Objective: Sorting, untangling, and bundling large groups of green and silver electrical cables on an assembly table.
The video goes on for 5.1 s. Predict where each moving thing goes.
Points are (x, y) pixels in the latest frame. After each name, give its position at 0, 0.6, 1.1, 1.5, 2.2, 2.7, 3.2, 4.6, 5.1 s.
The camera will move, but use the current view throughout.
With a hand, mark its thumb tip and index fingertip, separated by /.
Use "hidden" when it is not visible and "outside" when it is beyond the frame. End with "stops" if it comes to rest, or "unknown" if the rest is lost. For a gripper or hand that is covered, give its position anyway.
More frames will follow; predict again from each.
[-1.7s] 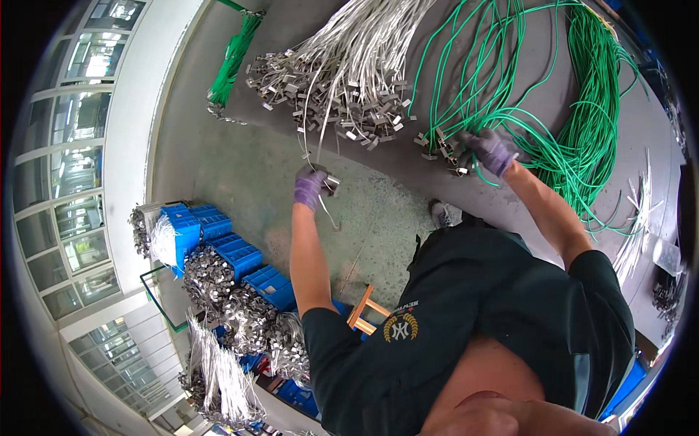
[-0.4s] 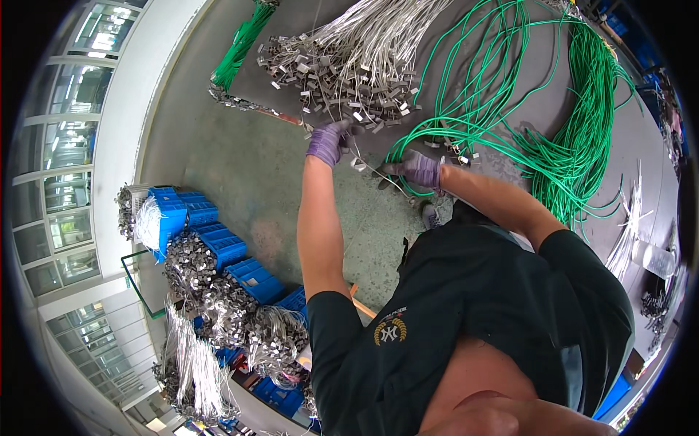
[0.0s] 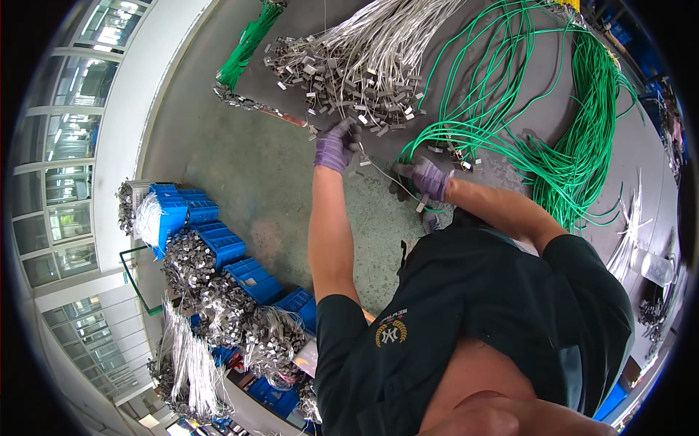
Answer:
bunch of green cable sleeves: (470, 132) (468, 122) (464, 103) (468, 105) (495, 90) (535, 42) (537, 45) (506, 85) (505, 78)
few silver cables with metal tabs: (347, 122) (343, 132) (368, 199) (366, 195) (397, 153) (454, 134) (458, 129) (434, 172) (412, 222)
left hand: (346, 120)/(349, 122) (368, 149)/(366, 150) (361, 280)/(361, 272) (370, 288)/(373, 282) (396, 206)/(400, 210) (421, 199)/(422, 202) stops
right hand: (395, 168)/(394, 180) (387, 149)/(382, 153) (366, 83)/(362, 90) (364, 123)/(365, 132) (432, 92)/(426, 97) (501, 38)/(493, 46) (507, 43)/(496, 49) (449, 123)/(451, 133) (437, 131)/(445, 141)

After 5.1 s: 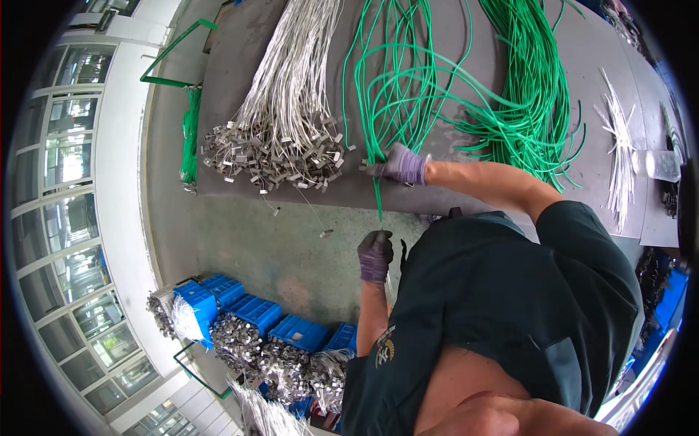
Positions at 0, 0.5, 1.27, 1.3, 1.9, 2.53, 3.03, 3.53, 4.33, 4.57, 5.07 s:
bunch of green cable sleeves: (410, 72) (405, 108) (391, 59) (400, 64) (403, 47) (399, 21) (361, 31) (403, 62) (420, 61) (425, 51) (395, 79)
few silver cables with metal tabs: (384, 256) (380, 239) (366, 217) (368, 215) (367, 195) (379, 182) (369, 180) (390, 195) (402, 173) (399, 177) (399, 164)
left hand: (384, 232)/(390, 235) (380, 231)/(385, 230) (373, 229)/(379, 226) (373, 230)/(378, 228) (376, 230)/(381, 230) (379, 218)/(383, 218) (373, 211)/(379, 209) (390, 199)/(391, 203) (407, 199)/(407, 204) (406, 206)/(407, 208) (401, 183)/(396, 189)
right hand: (369, 165)/(382, 169) (364, 176)/(380, 174) (354, 116)/(366, 122) (361, 128)/(368, 131) (361, 80)/(375, 91) (379, 59)/(387, 64) (350, 75)/(363, 75) (384, 127)/(393, 129) (398, 118)/(407, 122) (398, 106)/(407, 113) (403, 117)/(394, 112)

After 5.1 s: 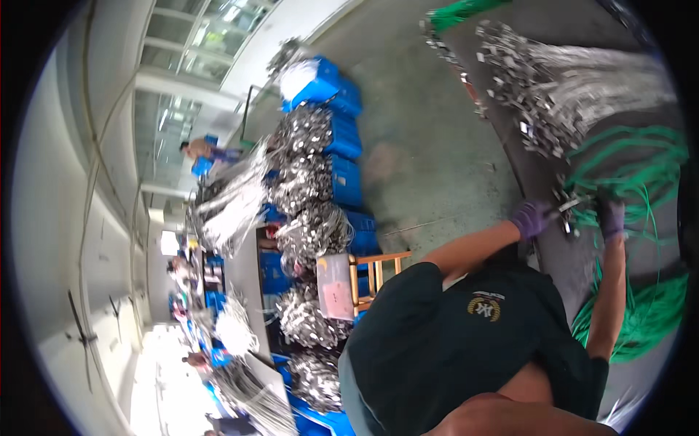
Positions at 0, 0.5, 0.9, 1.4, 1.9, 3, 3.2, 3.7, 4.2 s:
bunch of green cable sleeves: (623, 174) (627, 163) (625, 166) (619, 173) (604, 179) (607, 184) (608, 181) (604, 181) hidden
few silver cables with metal tabs: (568, 205) (563, 198) (565, 196) (546, 195) (552, 184) (561, 181) (568, 176) (566, 174) (556, 175)
left hand: (555, 214)/(546, 211) (551, 206)/(549, 202) (547, 191)/(547, 187) (529, 184)/(525, 173) (543, 172)/(541, 163) (560, 164)/(555, 161) (571, 165)/(566, 160) (569, 177)/(567, 169) (559, 174)/(558, 165)
right hand: (598, 194)/(599, 185) (601, 177)/(601, 165) (593, 193)/(585, 174) (582, 174)/(580, 183) (562, 187)/(561, 196) (565, 179)/(566, 195) (567, 181)/(569, 194) (587, 186)/(583, 189) unknown

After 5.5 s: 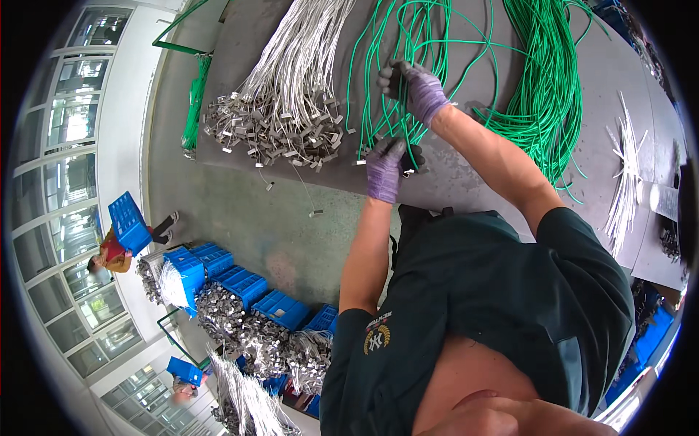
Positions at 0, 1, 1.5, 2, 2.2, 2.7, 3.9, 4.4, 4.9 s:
bunch of green cable sleeves: (426, 43) (426, 60) (440, 61) (440, 61) (440, 61) (440, 61) (395, 63) (398, 76) (403, 63)
few silver cables with metal tabs: hidden hidden hidden hidden (324, 111) (316, 144) (351, 178) (347, 198) (363, 200)
left hand: (401, 139)/(405, 137) (400, 159)/(399, 155) (357, 149)/(338, 136) (330, 137)/(313, 128) (333, 127)/(322, 127) (344, 181)/(340, 181) (370, 259)/(371, 259) (381, 280)/(382, 279) (388, 281)/(390, 279)
right hand: (401, 64)/(391, 66) (393, 85)/(384, 88) (403, 129)/(410, 129) (435, 147)/(439, 143) (437, 153)/(438, 149) (439, 147)/(438, 144) (339, 120)/(338, 122) (329, 145)/(330, 147) (344, 120)/(343, 124)

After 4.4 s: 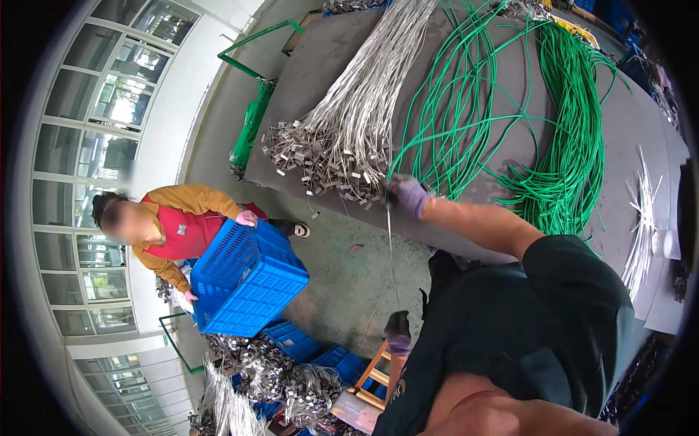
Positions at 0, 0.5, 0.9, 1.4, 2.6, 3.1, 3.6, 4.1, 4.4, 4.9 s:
bunch of green cable sleeves: (448, 131) (453, 119) (469, 126) (424, 97) (421, 57) (427, 62) stops
few silver cables with metal tabs: (390, 234) (404, 239) (417, 233) (398, 210) (410, 206) (412, 213) stops
left hand: (405, 319)/(406, 318) (411, 321)/(413, 321) (418, 279)/(421, 279) (415, 282)/(419, 284) (414, 262)/(419, 263) stops
right hand: (383, 182)/(383, 184) (400, 161)/(398, 166) (417, 169)/(416, 177) (366, 116)/(369, 122) (393, 95)/(399, 103) (406, 98)/(411, 108) (406, 99)/(413, 106) (407, 98)/(408, 104) (407, 100)/(411, 108) (408, 101)/(415, 109)

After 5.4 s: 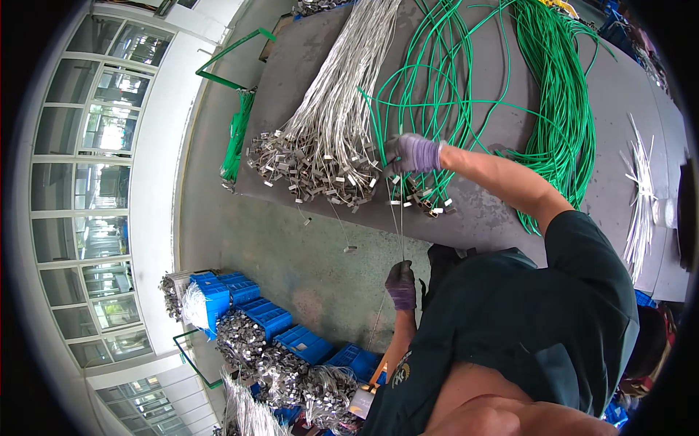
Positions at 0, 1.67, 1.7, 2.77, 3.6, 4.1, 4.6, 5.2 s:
bunch of green cable sleeves: (399, 82) (406, 81) (408, 80) (404, 84) (298, 65) (371, 34) (406, 69) (428, 114)
few silver cables with metal tabs: (398, 223) (403, 226) (404, 228) (397, 272) (377, 248) (383, 216) (401, 234) (416, 229)
left hand: (406, 263)/(409, 262) (412, 261)/(414, 261) (412, 260)/(414, 261) (398, 270)/(402, 272) (390, 270)/(395, 268) (397, 262)/(401, 260) (403, 243)/(407, 245) (416, 213)/(419, 221)
right hand: (387, 170)/(393, 164) (391, 154)/(394, 165) (392, 167)/(396, 175) (387, 201)/(397, 205) (330, 142)/(344, 142) (376, 97)/(382, 96) (412, 142)/(412, 136) (419, 141)/(431, 148)

